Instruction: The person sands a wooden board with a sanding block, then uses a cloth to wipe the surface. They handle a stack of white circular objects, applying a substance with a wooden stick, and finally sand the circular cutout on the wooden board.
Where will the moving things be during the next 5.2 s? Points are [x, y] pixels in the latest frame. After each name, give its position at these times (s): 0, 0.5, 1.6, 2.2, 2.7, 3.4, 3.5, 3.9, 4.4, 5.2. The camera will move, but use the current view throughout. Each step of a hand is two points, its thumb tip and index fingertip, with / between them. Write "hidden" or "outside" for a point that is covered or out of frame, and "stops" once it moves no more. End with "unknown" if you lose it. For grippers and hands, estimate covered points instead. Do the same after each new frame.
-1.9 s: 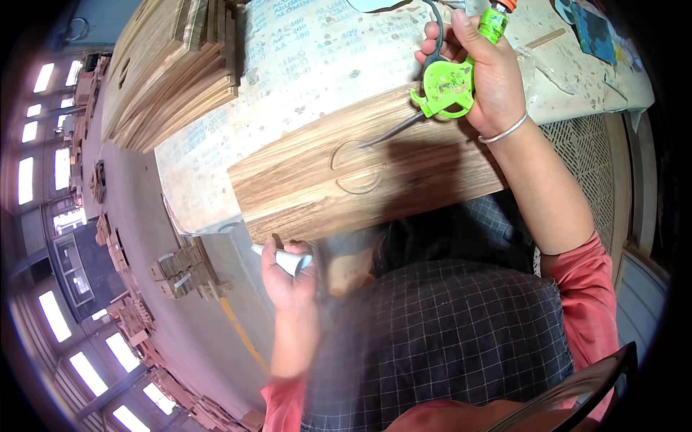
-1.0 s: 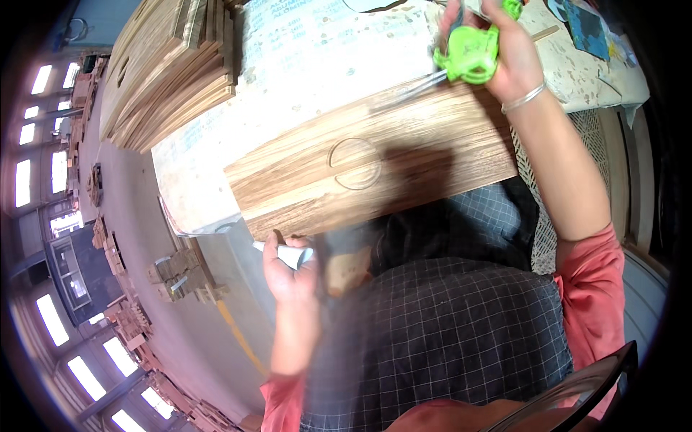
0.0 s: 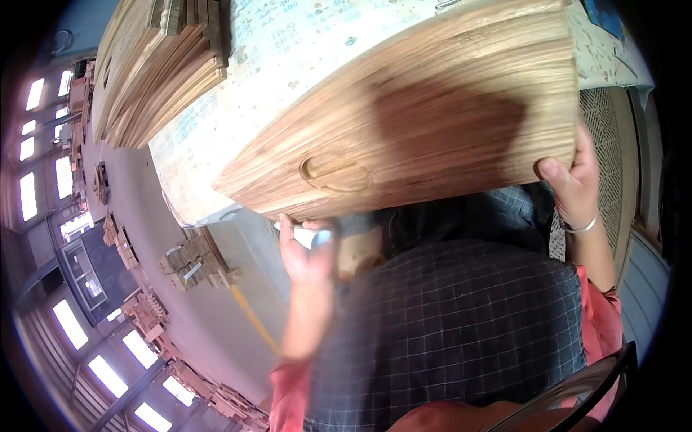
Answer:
wooden board with circular cutout: [411, 135] [425, 150] [397, 137] [402, 166] [389, 137] [393, 141] [383, 142] [384, 144] [382, 148] [371, 109]
rolled sandpaper cone: [307, 235] [304, 235] [324, 216] [328, 228] [360, 251] [281, 210] [271, 213] [272, 213] [279, 216] [293, 169]
thin wooden stick: [526, 18] [526, 18] [526, 18] [526, 18] [526, 18] [526, 18] [526, 18] [526, 18] [526, 18] [552, 16]
creased used sanding disc: [488, 38] [488, 38] [488, 38] [488, 38] [488, 38] [488, 38] [488, 38] [488, 38] [488, 38] [478, 26]
left hand: [282, 213]/[296, 205] [279, 214]/[294, 204] [309, 227]/[311, 178] [342, 224]/[314, 188] [364, 261]/[372, 167] [254, 187]/[265, 178] [236, 185]/[252, 170] [224, 179]/[243, 153] [234, 181]/[247, 164] [303, 138]/[297, 123]
right hand: [539, 161]/[544, 107] [564, 227]/[581, 140] [537, 233]/[566, 158] [524, 245]/[550, 176] [528, 218]/[543, 160] [559, 211]/[540, 169] [572, 203]/[532, 174] [558, 201]/[514, 193] [538, 211]/[513, 185] [507, 33]/[503, 20]

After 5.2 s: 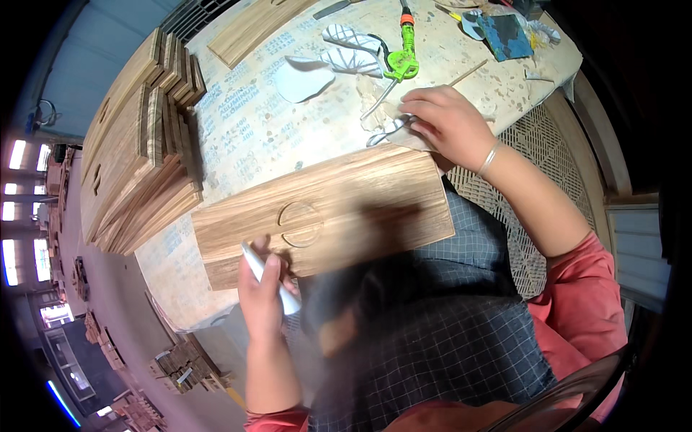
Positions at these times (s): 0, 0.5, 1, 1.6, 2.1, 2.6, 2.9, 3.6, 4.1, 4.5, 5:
wooden board with circular cutout: [324, 216] [330, 213] [317, 193] [276, 208] stops
rolled sandpaper cone: [270, 279] [274, 132] stops
thin wooden stick: [454, 82] [430, 57] [454, 151] [428, 222] [467, 264] [481, 240] [494, 208] [436, 58] stops
creased used sanding disc: [389, 130] [378, 53] [372, 78] [367, 197] [378, 194] [377, 182] [374, 171] [320, 163] [325, 158] hidden hidden
creased used sanding disc: [353, 62] [353, 62] [353, 62] [353, 62] [353, 62] [353, 62] [353, 62] [353, 62] [333, 45] [352, 139] [369, 147]
left hand: [273, 254]/[266, 241] [339, 255]/[327, 194] [352, 237]/[342, 196] [363, 201]/[356, 194] [357, 209]/[353, 199] [342, 208]/[333, 208] [335, 194]/[330, 191] [294, 173]/[304, 145] [301, 169]/[308, 143] [328, 152]/[325, 127] [342, 184]/[348, 144]
right hand: [416, 121]/[411, 111] [416, 61]/[408, 50] [385, 70]/[369, 81] [392, 192]/[382, 201] [408, 201]/[378, 184] [410, 178]/[382, 172] [404, 170]/[379, 156] [419, 14]/outside [355, 54]/[354, 44] [387, 122]/[351, 121] [407, 133]/[409, 110]

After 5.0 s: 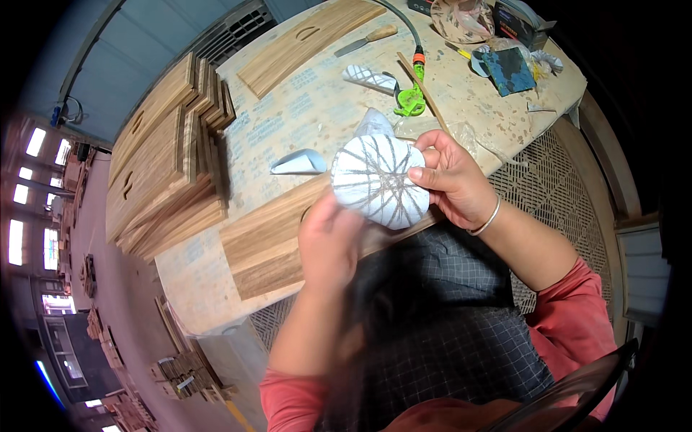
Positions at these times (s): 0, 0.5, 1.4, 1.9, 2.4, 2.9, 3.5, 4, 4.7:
creased used sanding disc: [378, 180] [391, 220] [380, 204] [380, 216] [400, 45] [365, 54] [383, 176] [441, 185] [420, 194]
creased used sanding disc: [370, 78] [370, 78] [370, 78] [370, 78] [370, 78] [342, 68] [362, 168] [359, 208] [375, 222]
left hand: [354, 209]/[361, 177] [366, 227]/[365, 212] [351, 209]/[345, 192] [351, 216]/[338, 192] [336, 205]/[330, 186] [339, 204]/[343, 192] [365, 191]/[336, 164] [342, 202]/[355, 174] [372, 220]/[395, 190]
right hand: [411, 168]/[415, 149] [408, 216]/[373, 191] [399, 199]/[405, 173] [389, 209]/[382, 196] [408, 81]/[397, 69] [366, 81]/[368, 69] [389, 205]/[381, 186] [456, 160]/[422, 127] [440, 183]/[436, 142]

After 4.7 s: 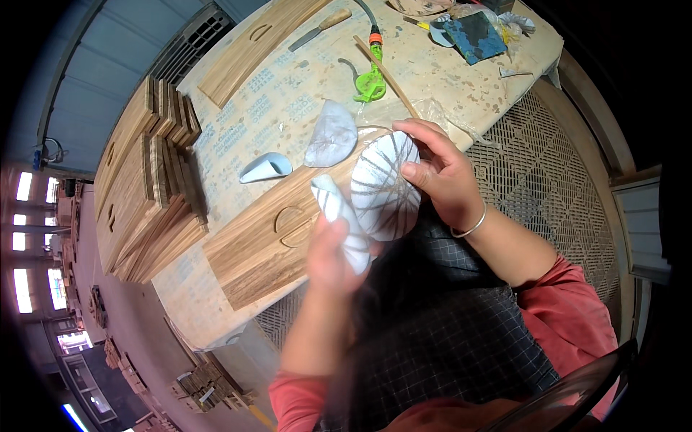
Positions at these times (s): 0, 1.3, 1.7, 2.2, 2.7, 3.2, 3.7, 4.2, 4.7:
creased used sanding disc: [385, 186] [399, 184] hidden hidden hidden hidden hidden hidden hidden
creased used sanding disc: [341, 221] [374, 238] [407, 233] [418, 223] [430, 185] [549, 40] [529, 40] [543, 114] [511, 131]
worn grey sanding disc: [517, 23] [517, 23] [517, 23] [517, 23] [517, 23] [517, 23] [514, 23] [490, 88] [441, 137]
left hand: [334, 223]/[358, 185] [376, 232]/[373, 196] [411, 250]/[397, 208] [419, 229]/[392, 191] [434, 189]/[399, 167] [386, 162]/[382, 143] [382, 166]/[383, 145] [446, 128]/[435, 110] [451, 112]/[432, 91]
right hand: [404, 171]/[395, 127] [394, 184]/[400, 167] [391, 191]/[389, 183] [421, 191]/[409, 186] [450, 166]/[429, 166] [545, 48]/[548, 41] [524, 39]/[526, 29] [553, 94]/[515, 80] [520, 120]/[496, 108]

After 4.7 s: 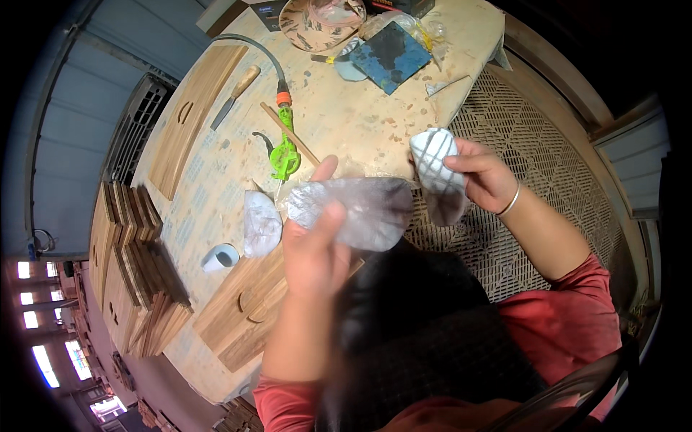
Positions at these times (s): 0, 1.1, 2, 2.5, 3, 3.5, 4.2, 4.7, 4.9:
creased used sanding disc: hidden hidden [342, 48] [331, 93] [341, 191] [329, 168] hidden hidden hidden
creased used sanding disc: [438, 173] [411, 191] [322, 176] [315, 177] [310, 154] [301, 151] [316, 174] [321, 166] [319, 165]
worn grey sanding disc: [353, 212] [287, 62] stops
cardboard box of sanding discs: [400, 5] [400, 5] [400, 5] [400, 5] [400, 5] [400, 5] [400, 5] outside outside
left hand: [339, 205]/[331, 165] [325, 127]/[296, 116] [313, 186]/[321, 155] [307, 183]/[318, 153] [324, 173]/[341, 154] [301, 170]/[326, 147] [315, 181]/[328, 155] [309, 180]/[340, 150] [318, 176]/[340, 151]
right hand: [446, 158]/[419, 145] [426, 182]/[417, 170] [369, 52]/[363, 37] [358, 87]/[343, 52] [352, 171]/[307, 151] [340, 140]/[312, 126] [374, 21]/outside outside [425, 2]/outside

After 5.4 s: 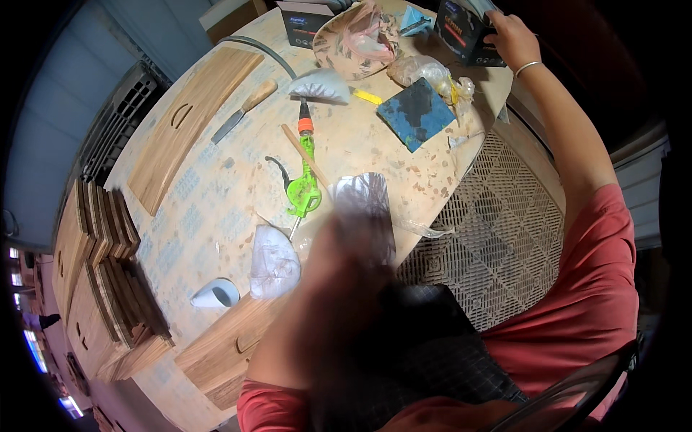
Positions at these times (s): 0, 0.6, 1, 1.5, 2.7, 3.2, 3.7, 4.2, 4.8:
thin wooden stick: [311, 164] [311, 164] [311, 164] [311, 164] [311, 164] [311, 164] [311, 164] [332, 199] [210, 213]
creased used sanding disc: [363, 216] [314, 212] [284, 204] [289, 206] [292, 211] [347, 97] [402, 111] [401, 125] [401, 125]
cardboard box of sanding discs: [470, 32] [411, 181] [394, 171] [391, 169] [369, 121] stops
new white sanding disc: hidden hidden [430, 180] [430, 180] [384, 143] [473, 104] [476, 196] [468, 217] [431, 272]
left hand: [372, 238]/[373, 207] [308, 223]/[310, 188] [270, 215]/[278, 188] [276, 214]/[282, 189] [285, 230]/[275, 191] [368, 128]/[326, 86] [381, 136]/[369, 110] [367, 227]/[347, 216] [280, 275]/[276, 274]
right hand: [493, 35]/[490, 18] [422, 167]/[415, 159] [353, 227]/[335, 193] [434, 215]/[448, 206] [388, 137]/[390, 112] [487, 107]/[476, 93] [492, 192]/[483, 178] [482, 212]/[473, 195] [444, 253]/[419, 230]

